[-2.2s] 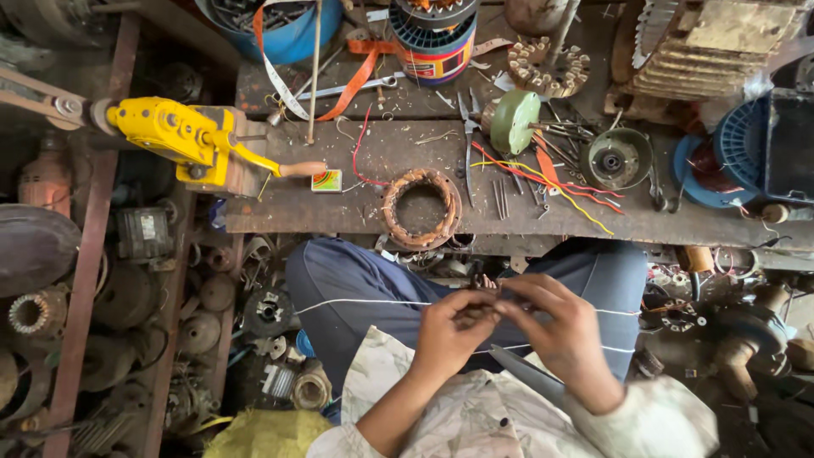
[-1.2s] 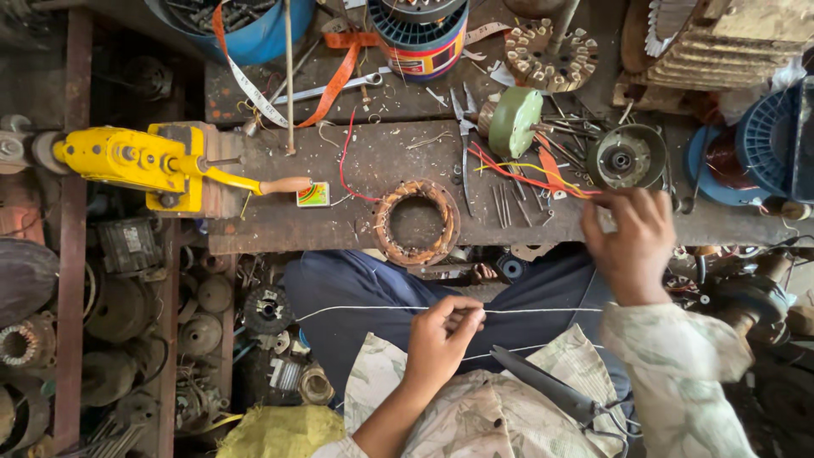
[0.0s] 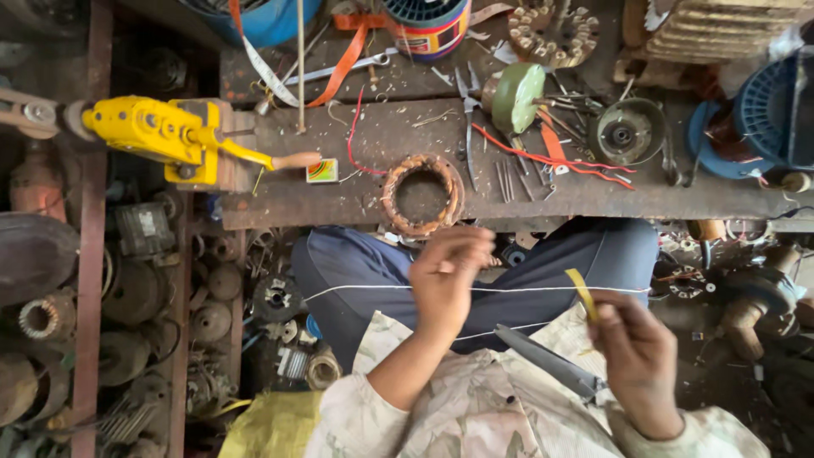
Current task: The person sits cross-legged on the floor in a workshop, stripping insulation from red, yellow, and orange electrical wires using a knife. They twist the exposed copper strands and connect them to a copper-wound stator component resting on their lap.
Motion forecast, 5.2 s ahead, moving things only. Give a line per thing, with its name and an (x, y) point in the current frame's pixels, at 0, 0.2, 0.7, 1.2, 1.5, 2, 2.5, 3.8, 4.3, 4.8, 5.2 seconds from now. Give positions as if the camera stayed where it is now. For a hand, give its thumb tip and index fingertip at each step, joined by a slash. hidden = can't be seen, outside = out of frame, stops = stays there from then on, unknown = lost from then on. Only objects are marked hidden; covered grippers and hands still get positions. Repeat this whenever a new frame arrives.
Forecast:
yellow wire: (589, 303) (619, 296) (611, 270) (576, 283) (576, 294) (571, 301) (522, 290) (481, 152) (471, 155) stops
orange wire: (549, 160) (549, 160) (549, 160) (549, 160) (549, 160) (549, 160) (549, 160) (549, 160) (549, 160) (627, 171) (687, 273)
thin brown insulating sleeve: hidden hidden (551, 198) (521, 240) (525, 249) (514, 269) (502, 270) (449, 133) stops
left hand: (492, 248)/(495, 240) (537, 236)/(538, 213) (551, 203)/(552, 196) (507, 232)/(503, 209) (514, 245)/(506, 219) (533, 284)/(510, 249) (511, 283)/(502, 259) (479, 306)/(467, 270) (527, 253)/(515, 231) (523, 211)/(511, 196) (505, 195)/(501, 194)
right hand: (597, 307)/(586, 294) (631, 306)/(626, 295) (616, 283)/(618, 275) (570, 276)/(583, 271) (569, 284)/(581, 281) (560, 303)/(583, 282) (534, 299)/(556, 271) (503, 161)/(515, 148) (570, 170)/(573, 164) (651, 234)/(661, 225) (676, 309)/(673, 305)

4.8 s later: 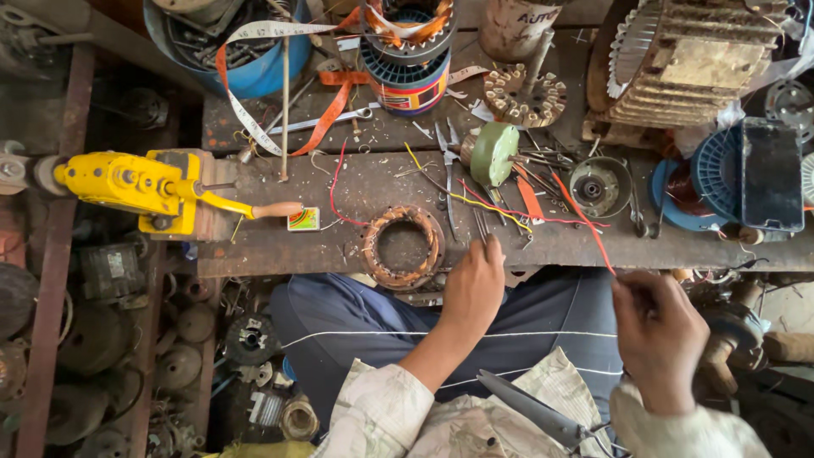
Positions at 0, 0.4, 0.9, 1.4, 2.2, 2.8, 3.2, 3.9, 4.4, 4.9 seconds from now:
orange wire: (593, 232) (655, 334) (528, 352) (509, 354) (493, 352) (480, 366) (489, 372) (482, 361) (486, 364) (478, 369)
thin brown insulating sleeve: (485, 223) (486, 223) (482, 269) (485, 257) (444, 306) (453, 311) (449, 323) (454, 321) (457, 329) (456, 321)
left hand: (499, 258)/(487, 244) (482, 242)/(478, 241) (479, 286)/(470, 288) (485, 283)/(483, 279) (467, 312)/(468, 297) (479, 327)/(478, 317) (479, 335)/(477, 323) (474, 327)/(472, 309) (471, 334)/(466, 273) (477, 332)/(479, 319)
right hand: (618, 284)/(626, 276) (645, 357)/(642, 354) (545, 370)/(532, 358) (533, 365)/(532, 334) (512, 330)/(521, 317) (506, 335)/(508, 327) (506, 350)/(511, 328) (511, 342)/(513, 337) (506, 351)/(507, 351) (495, 348)/(501, 348)

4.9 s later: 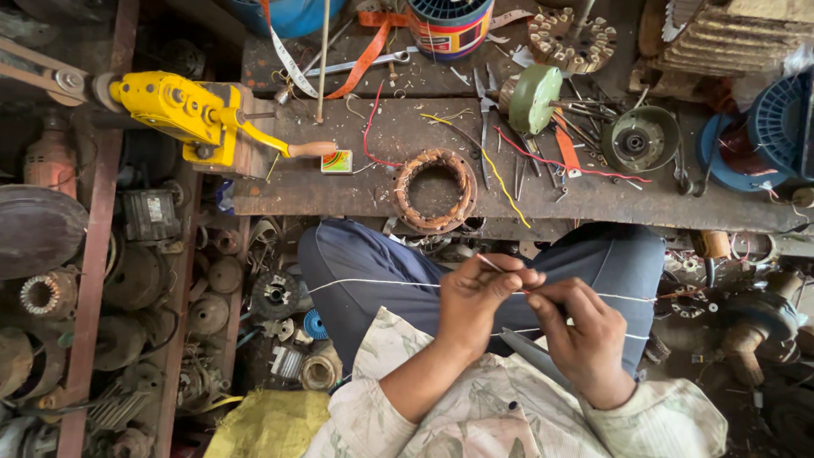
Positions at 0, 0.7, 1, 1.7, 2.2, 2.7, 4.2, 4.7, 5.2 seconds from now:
orange wire: (528, 291) (525, 294) (516, 284) (506, 310) (500, 304) hidden (484, 148) stops
red wire: (566, 167) (566, 167) (566, 167) (566, 167) (566, 167) (566, 167) (571, 158) (752, 276) (770, 278)
thin brown insulating sleeve: (496, 267) (494, 270) (503, 268) (513, 319) hidden hidden (465, 134) stops
left hand: (517, 280)/(519, 268) (518, 286)/(508, 275) (515, 286)/(530, 279) (434, 262)/(451, 261) (491, 294)/(493, 289) (480, 319)/(479, 315) (530, 246)/(526, 240) (568, 183)/(567, 178) (573, 176)/(566, 175)
right hand: (535, 295)/(542, 295) (528, 305)/(534, 301) (526, 303)/(537, 308) (515, 320)/(510, 320) (501, 319)/(502, 306) (484, 343)/(487, 326) (600, 172)/(603, 168) (740, 278)/(749, 268) (753, 277)/(761, 276)

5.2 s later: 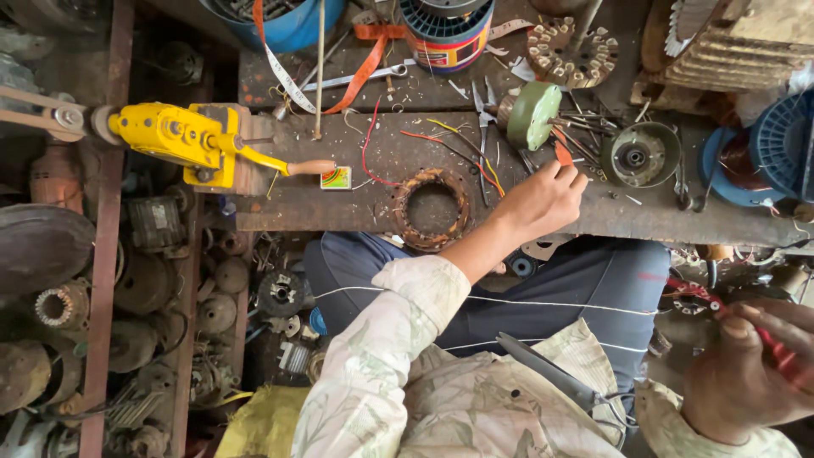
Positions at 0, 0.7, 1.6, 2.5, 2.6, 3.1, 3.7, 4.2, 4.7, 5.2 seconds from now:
red wire: (750, 324) (756, 309) (485, 305) (487, 310) (487, 310) (484, 321) (494, 322) (488, 307) (479, 310) (487, 312)
left hand: (563, 197)/(556, 195) (574, 199)/(572, 197) (459, 290)/(444, 280) (456, 293)/(417, 249) (460, 294)/(418, 253) (466, 301)/(414, 242) (479, 302)/(400, 261) (468, 296)/(467, 281) (463, 293)/(469, 279) (480, 296)/(483, 285)
right hand: (736, 318)/(744, 315) (732, 326)/(738, 309) (507, 326)/(488, 298) (503, 315)/(499, 290) (504, 315)/(500, 291) (499, 324)/(496, 309) (491, 316)/(499, 309) (480, 313)/(490, 297) (483, 315)/(488, 307) (485, 318)/(492, 316)

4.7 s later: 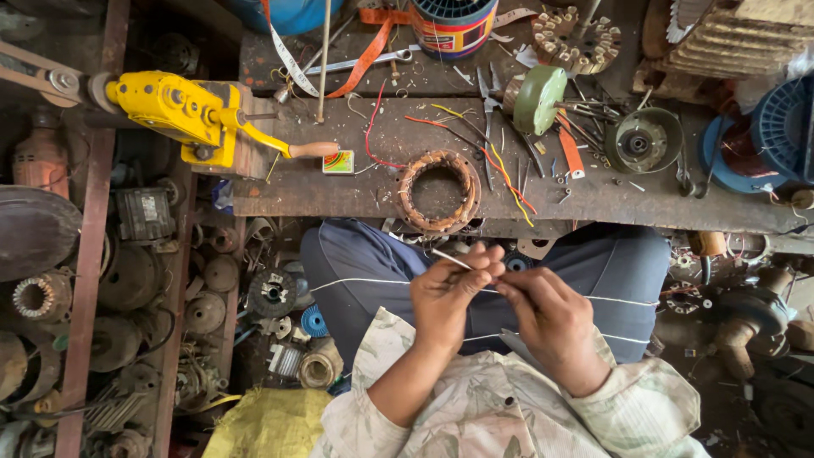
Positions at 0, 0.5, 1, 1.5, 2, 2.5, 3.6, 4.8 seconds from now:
red wire: (500, 282) (507, 285) (508, 281) (503, 279) (501, 281) (489, 303) (523, 141) (523, 141)
red wire: (368, 132) (368, 132) (368, 132) (368, 132) (368, 132) (368, 132) (368, 132) (389, 134)
thin brown insulating sleeve: (457, 262) (470, 261) (481, 255) (481, 258) (474, 262) (478, 297) (502, 127) (502, 127)
left hand: (482, 268)/(488, 255) (498, 272)/(501, 262) (500, 274)/(512, 263) (498, 279)/(507, 271) (496, 279)/(501, 267) (451, 280)/(469, 285) (363, 166)/(360, 154) (352, 139)/(353, 126)
right hand: (503, 289)/(508, 281) (504, 293)/(511, 291) (509, 294)/(513, 288) (507, 297)/(509, 289) (509, 295)/(511, 292) (493, 317)/(494, 305) (539, 189)/(541, 182) (540, 168)/(550, 168)

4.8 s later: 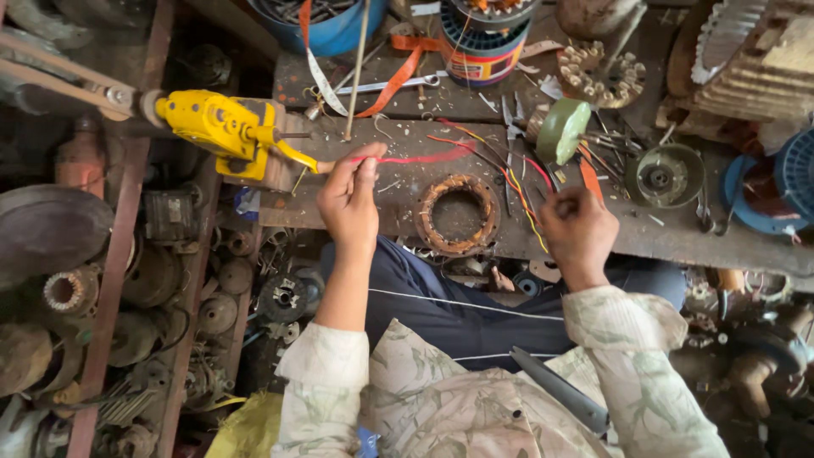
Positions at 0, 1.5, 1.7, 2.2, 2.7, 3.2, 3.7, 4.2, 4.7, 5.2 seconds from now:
red wire: (410, 159) (431, 263) (460, 268) (448, 291) (463, 306) (508, 314) (552, 355) (558, 300) (600, 329) (598, 325)
thin brown insulating sleeve: hidden (561, 199) (497, 300) (455, 277) (391, 258) (444, 308) (494, 348) (493, 308) (491, 269) (493, 272)
left hand: (374, 161)/(376, 149) (426, 261)/(404, 226) (462, 274)/(458, 251) (434, 270)/(440, 261) (403, 271)/(411, 262) (439, 320)/(438, 301) (523, 344)/(515, 340) (474, 275)/(487, 282) (468, 260)/(479, 246) (497, 274)/(488, 241)
right hand: (552, 202)/(562, 203) (551, 214)/(561, 212) (515, 286)/(521, 279) (486, 309)/(483, 292) (553, 316)/(535, 302) (505, 324)/(492, 320) (520, 349)/(527, 331) (566, 318)/(560, 306) (554, 313)/(561, 303) (555, 304)/(560, 299)

